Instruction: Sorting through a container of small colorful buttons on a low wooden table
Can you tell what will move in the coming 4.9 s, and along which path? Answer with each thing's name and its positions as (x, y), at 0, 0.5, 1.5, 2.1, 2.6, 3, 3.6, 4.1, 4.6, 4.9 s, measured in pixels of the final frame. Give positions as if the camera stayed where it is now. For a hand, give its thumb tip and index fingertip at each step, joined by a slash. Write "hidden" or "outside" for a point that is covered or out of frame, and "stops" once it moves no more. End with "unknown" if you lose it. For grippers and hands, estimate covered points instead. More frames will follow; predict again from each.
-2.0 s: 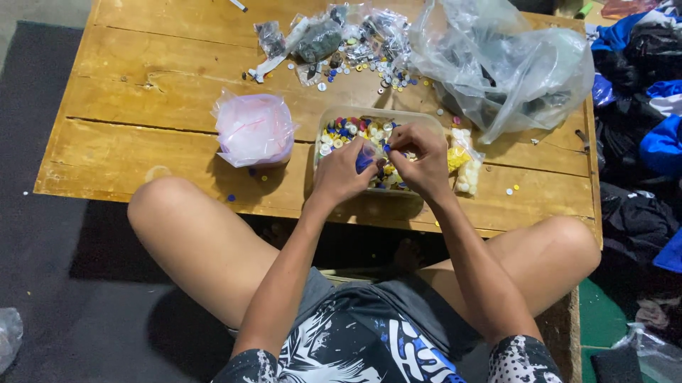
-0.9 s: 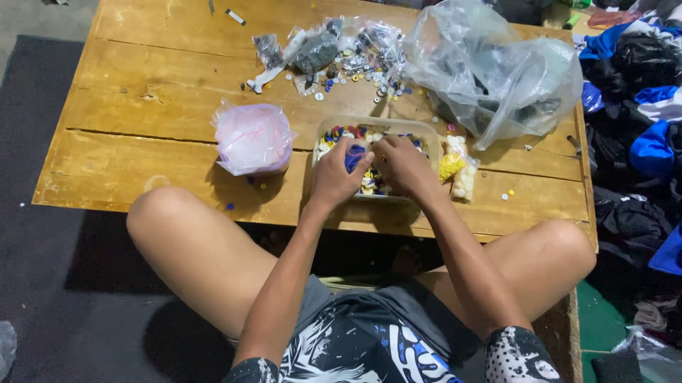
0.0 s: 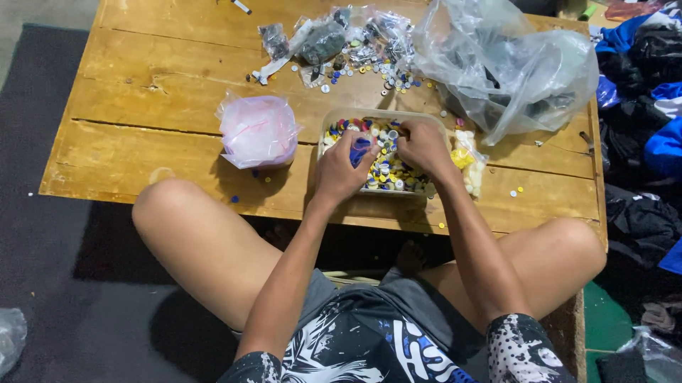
right hand: (399, 138)/(397, 131) (386, 153)/(366, 144) (385, 159)/(373, 150) (401, 145)/(385, 128) (397, 141)/(389, 134) (403, 144)/(389, 133) (399, 146)/(389, 133) (397, 140)/(388, 132) (391, 146)/(385, 138) (393, 145)/(387, 138)

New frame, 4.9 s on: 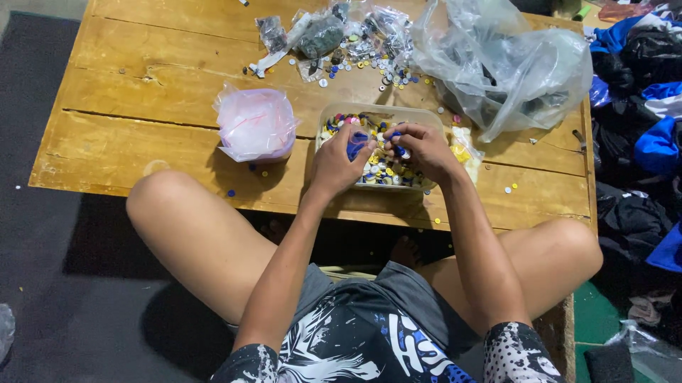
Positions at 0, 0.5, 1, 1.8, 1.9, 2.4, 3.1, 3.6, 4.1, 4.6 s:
left hand: (377, 145)/(365, 137) (378, 162)/(371, 147) (378, 163)/(364, 154) (380, 147)/(370, 140) (376, 145)/(364, 135) (364, 139)/(355, 125) (367, 140)/(358, 130) (371, 141)/(360, 133) stops
right hand: (391, 140)/(386, 133) (394, 139)/(386, 135) (390, 140)/(370, 124) (395, 145)/(393, 145) (403, 150)/(392, 144) (398, 146)/(394, 134) (401, 143)/(394, 136) (394, 152)/(392, 142) (404, 132)/(401, 129) (419, 128)/(409, 121)

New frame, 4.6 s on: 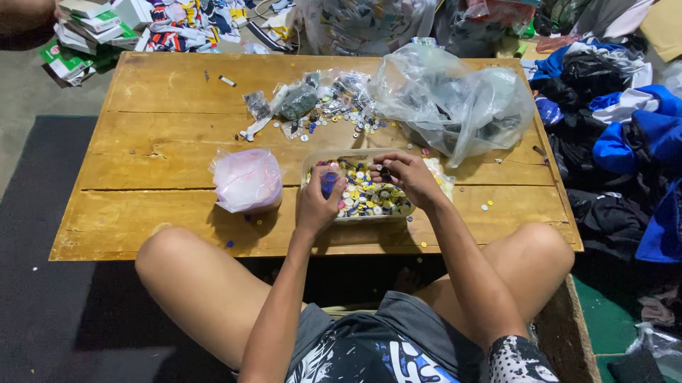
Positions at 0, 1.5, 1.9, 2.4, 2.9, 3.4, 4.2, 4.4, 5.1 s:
small clear bag of blue buttons: (329, 183) (330, 184) (336, 186) (344, 189) (337, 184) (322, 176) (332, 176) (329, 173) (324, 173)
left hand: (344, 180)/(336, 174) (346, 181)/(337, 176) (355, 187)/(342, 179) (361, 191)/(352, 180) (352, 182)/(345, 182) (333, 183)/(320, 168) (343, 183)/(328, 164) (340, 182)/(329, 164) (333, 177)/(330, 170)
right hand: (386, 163)/(378, 159) (376, 172)/(371, 161) (373, 170)/(369, 160) (363, 172)/(359, 163) (378, 162)/(371, 155) (367, 184)/(360, 178) (375, 171)/(365, 163) (370, 172)/(361, 165) (366, 176)/(357, 160)

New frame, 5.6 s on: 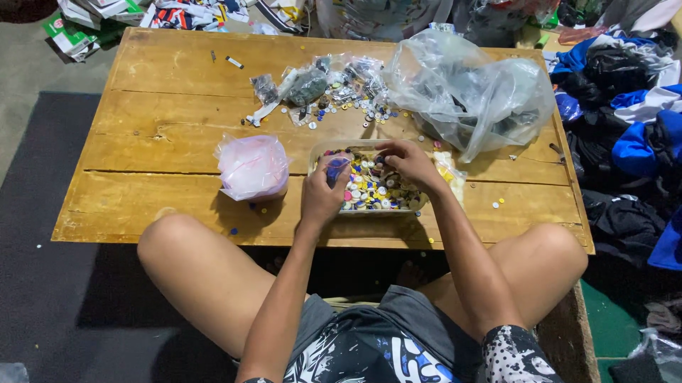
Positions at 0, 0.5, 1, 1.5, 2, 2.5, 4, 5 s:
right hand: (387, 160)/(375, 145) (364, 173)/(358, 159) (367, 173)/(362, 162) (380, 167)/(372, 158) (380, 156)/(374, 152) (364, 166)/(365, 162) (370, 152)/(365, 145) (374, 162)/(372, 156)

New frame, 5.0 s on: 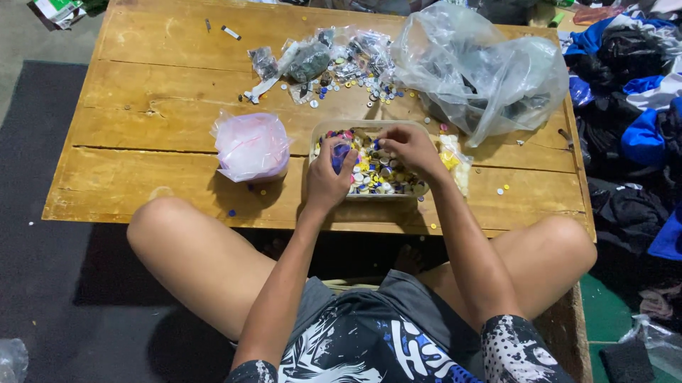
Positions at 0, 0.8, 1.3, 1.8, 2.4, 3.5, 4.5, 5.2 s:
small clear bag of blue buttons: (340, 156) (352, 162) (358, 163) (357, 164) (358, 164) (357, 162) (349, 161) (352, 155)
left hand: (358, 150)/(346, 145) (369, 161)/(358, 153) (364, 172)/(361, 152) (360, 175)/(361, 152) (356, 180)/(359, 153) (368, 167)/(360, 157) (357, 171)/(357, 147) (357, 164)/(363, 146)
right hand: (380, 144)/(377, 138) (375, 144)/(375, 135) (370, 155)/(365, 146) (367, 153)/(361, 142) (368, 153)/(363, 143) (362, 150)/(355, 141) (360, 160)/(359, 153) (369, 159)/(359, 155)

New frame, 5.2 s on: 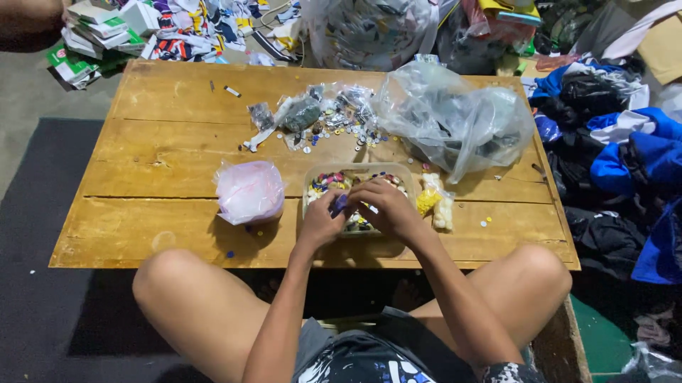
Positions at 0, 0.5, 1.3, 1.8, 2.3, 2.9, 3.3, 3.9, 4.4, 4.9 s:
small clear bag of blue buttons: (340, 203) (340, 206) (339, 219) (331, 211) (337, 181) (330, 170) (335, 173) stops
left hand: (346, 210)/(350, 194) (348, 206)/(352, 198) (356, 214)/(346, 207) (344, 204)/(342, 202) (357, 183)/(350, 176) (346, 162)/(342, 164) (352, 169)/(343, 167) (351, 169)/(343, 168) (351, 166)/(345, 167) (354, 171)/(346, 169)
right hand: (355, 206)/(346, 204) (365, 199)/(357, 186) (385, 237)/(380, 224) (388, 218)/(380, 208) (388, 170)/(390, 158) (387, 168)/(378, 159) (376, 177)/(376, 174) (377, 165)/(375, 161) (377, 180)/(373, 178) (379, 172)/(370, 166)

